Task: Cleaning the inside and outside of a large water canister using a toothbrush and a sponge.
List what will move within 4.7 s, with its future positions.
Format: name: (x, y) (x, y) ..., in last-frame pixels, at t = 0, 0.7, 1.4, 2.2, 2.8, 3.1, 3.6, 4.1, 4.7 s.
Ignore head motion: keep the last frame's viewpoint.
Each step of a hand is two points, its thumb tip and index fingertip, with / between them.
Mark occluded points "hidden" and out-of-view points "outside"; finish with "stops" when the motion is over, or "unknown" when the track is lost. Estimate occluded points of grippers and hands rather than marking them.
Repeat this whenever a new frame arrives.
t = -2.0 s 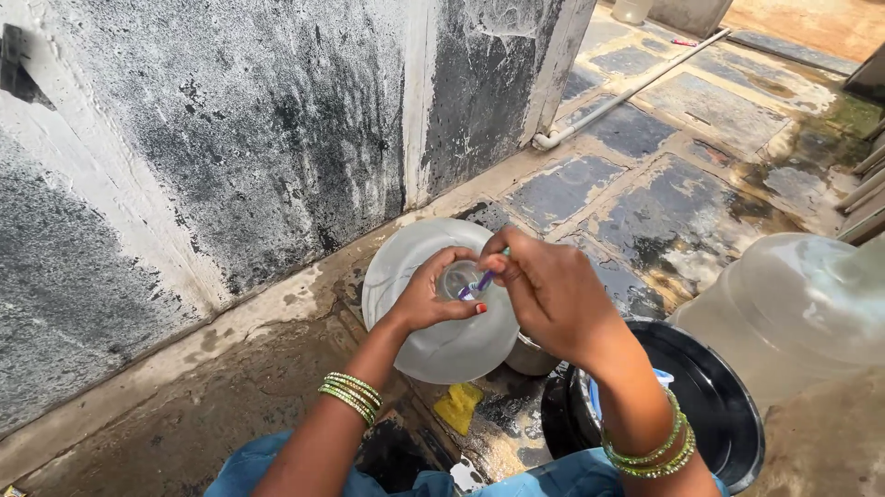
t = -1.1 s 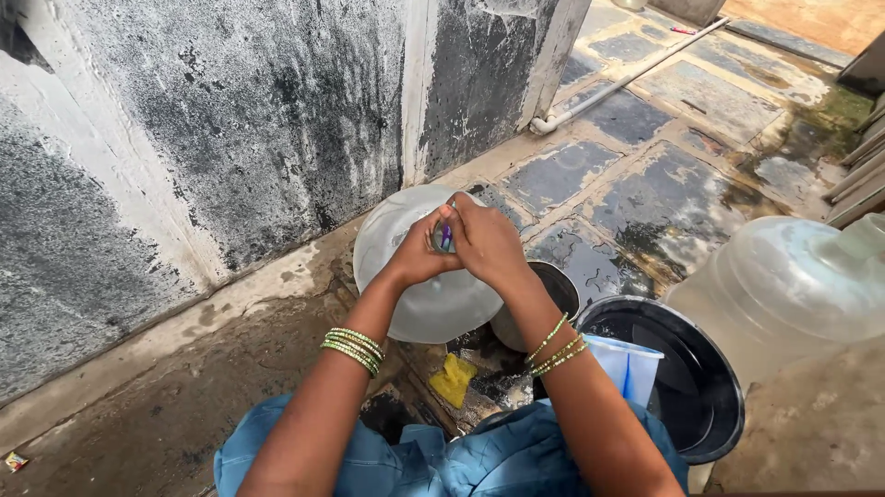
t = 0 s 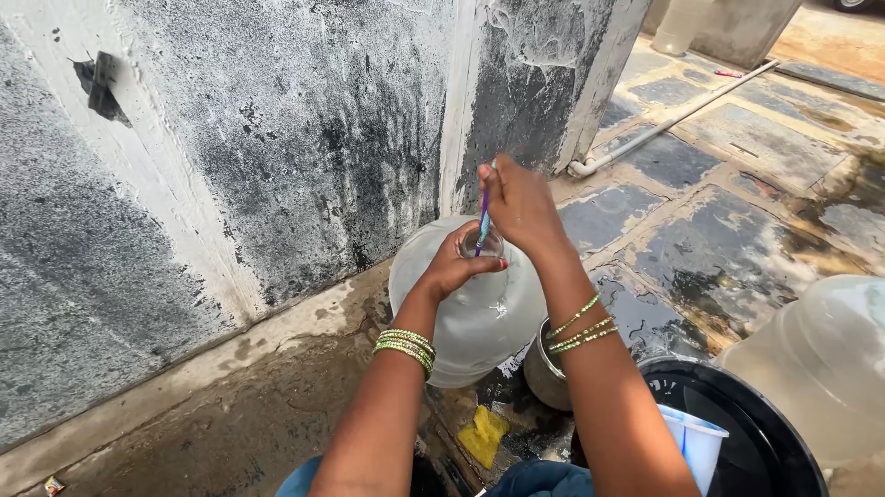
purple and teal toothbrush: (485, 218) (480, 235) (490, 222) (467, 258) (481, 260) (476, 262) (475, 269) (478, 261) (478, 272)
left hand: (501, 267)/(498, 240) (512, 271)/(482, 223) (500, 283)/(492, 244) (492, 291)/(489, 247) (493, 301)/(483, 236) (494, 301)/(490, 237) (495, 296)/(497, 256) (500, 296)/(490, 245) (499, 303)/(494, 247)
right hand: (485, 169)/(492, 189) (472, 217)/(484, 222) (483, 188)/(494, 206) (467, 220)/(479, 227) (480, 228)/(494, 243) (478, 229)/(489, 250) (483, 216)/(490, 234) (484, 215)/(489, 235) (478, 237)/(491, 247)

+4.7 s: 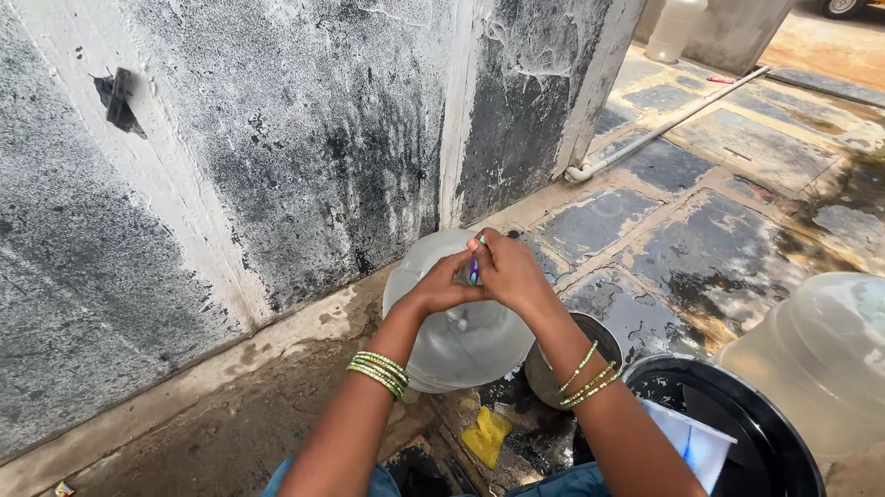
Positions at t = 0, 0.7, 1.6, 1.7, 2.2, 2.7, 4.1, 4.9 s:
purple and teal toothbrush: (474, 271) (499, 240) (483, 268) (481, 267) (484, 261) (485, 254) (491, 251) (484, 266)
left hand: (495, 301)/(490, 247) (496, 295)/(491, 265) (487, 318)/(480, 253) (490, 318)/(483, 252) (498, 303)/(486, 261) (495, 299)/(489, 261) (502, 303)/(492, 263) (491, 302)/(481, 243)
right hand: (473, 236)/(486, 247) (497, 205)/(501, 223) (484, 237)/(492, 246) (483, 237)/(490, 246) (484, 223)/(493, 236) (489, 215)/(495, 229) (496, 217)/(504, 232) (486, 242)/(494, 250)

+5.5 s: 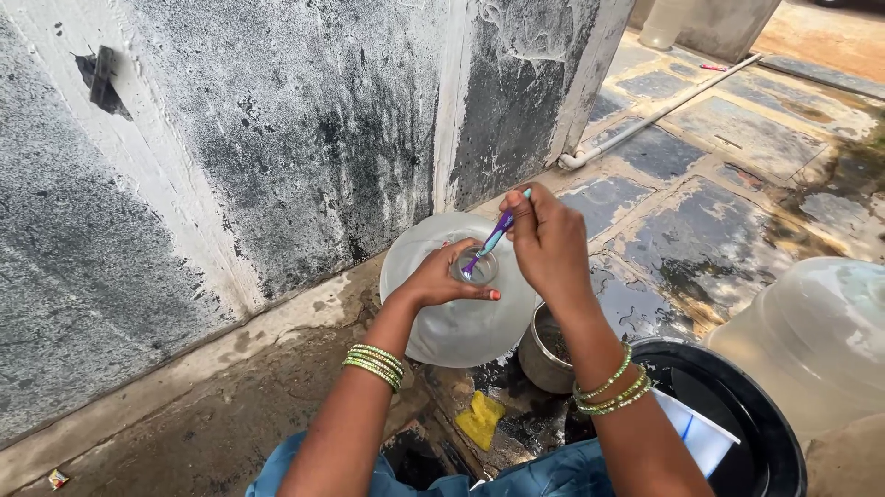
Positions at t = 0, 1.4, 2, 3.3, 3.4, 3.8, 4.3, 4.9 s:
purple and teal toothbrush: (496, 233) (492, 237) (475, 263) (477, 262) (476, 261) (494, 246) (485, 247) (481, 242)
left hand: (496, 301)/(488, 254) (488, 301)/(480, 246) (484, 299)/(481, 233) (481, 298)/(474, 241) (480, 300)/(474, 237) (495, 298)/(488, 250) (488, 289)/(479, 253) (483, 280)/(476, 245)
right hand: (504, 196)/(503, 218) (494, 205)/(493, 220) (476, 236)/(481, 242) (477, 240)/(483, 242) (477, 237)/(483, 242) (496, 212)/(500, 226) (488, 216)/(489, 222) (491, 218)/(490, 220)

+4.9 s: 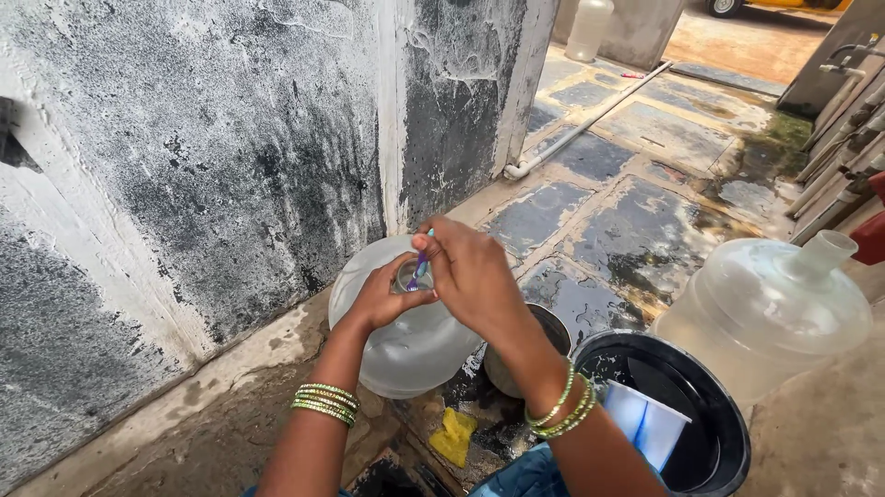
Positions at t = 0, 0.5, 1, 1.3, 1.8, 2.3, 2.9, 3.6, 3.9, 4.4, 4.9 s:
purple and teal toothbrush: (420, 264) (419, 267) (425, 273) (420, 278) (426, 270) (417, 278) (425, 279) (423, 269) (412, 280) stops
right hand: (427, 240)/(427, 241) (425, 248)/(423, 246) (426, 248)/(432, 254) (425, 252)/(428, 258) (436, 236)/(437, 245) (422, 246)/(428, 250) (425, 259)/(431, 258) (424, 234)/(431, 250) (416, 242)/(425, 253) stops

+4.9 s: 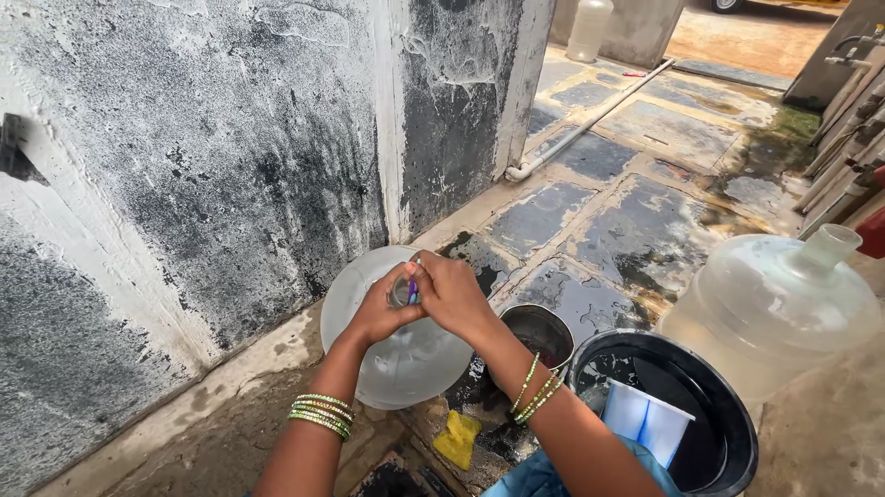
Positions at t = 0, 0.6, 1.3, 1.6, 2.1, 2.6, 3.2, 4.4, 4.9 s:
purple and teal toothbrush: (412, 290) (417, 284) (425, 265) (415, 289) stops
left hand: (431, 310)/(423, 271) (424, 310)/(398, 270) (436, 308)/(429, 278) (431, 310)/(430, 275) (428, 308)/(427, 273) (435, 303)/(416, 263) (435, 313)/(423, 264) (439, 309)/(413, 258) (443, 318)/(428, 259)
right hand: (412, 252)/(422, 263) (413, 257)/(420, 264) (420, 232)/(424, 246) (413, 256)/(426, 268) (413, 258)/(420, 267) (411, 265)/(419, 269) (409, 258)/(422, 274) stops

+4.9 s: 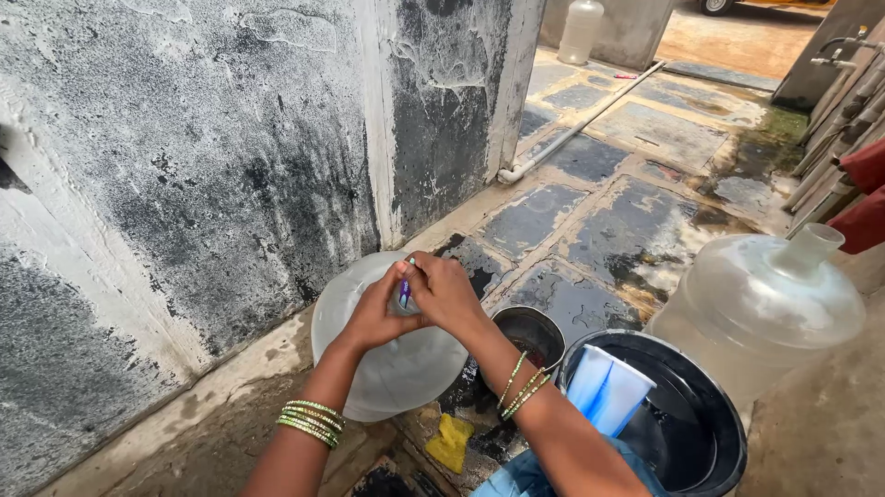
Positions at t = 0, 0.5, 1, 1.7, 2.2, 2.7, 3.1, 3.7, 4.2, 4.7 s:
large translucent water canister: (390, 335) (386, 336) (387, 338) (391, 335) (389, 333) (391, 315) (391, 313) (391, 317) (376, 324) (355, 349)
purple and teal toothbrush: (404, 291) (398, 293) (398, 294) (423, 277) (524, 312) (501, 340) stops
yellow sponge: (448, 442) (448, 442) (448, 442) (448, 442) (448, 442) (455, 438) (453, 449) (447, 434) (481, 385) (340, 313)
left hand: (433, 322)/(418, 264) (422, 312)/(417, 278) (427, 314)/(419, 288) (435, 323)/(426, 290) (428, 326)/(418, 295) (422, 313)/(413, 284) (415, 300)/(399, 279) (410, 309)/(400, 285) (395, 301)/(380, 285) (354, 300)/(348, 294)
right hand: (400, 262)/(414, 275) (395, 254)/(406, 263) (404, 254)/(413, 268) (439, 232)/(437, 247) (526, 277)/(533, 285) (461, 434)/(481, 416) (457, 426)/(472, 421) (464, 437)/(465, 428) (492, 371)/(487, 377) (376, 320)/(383, 290)

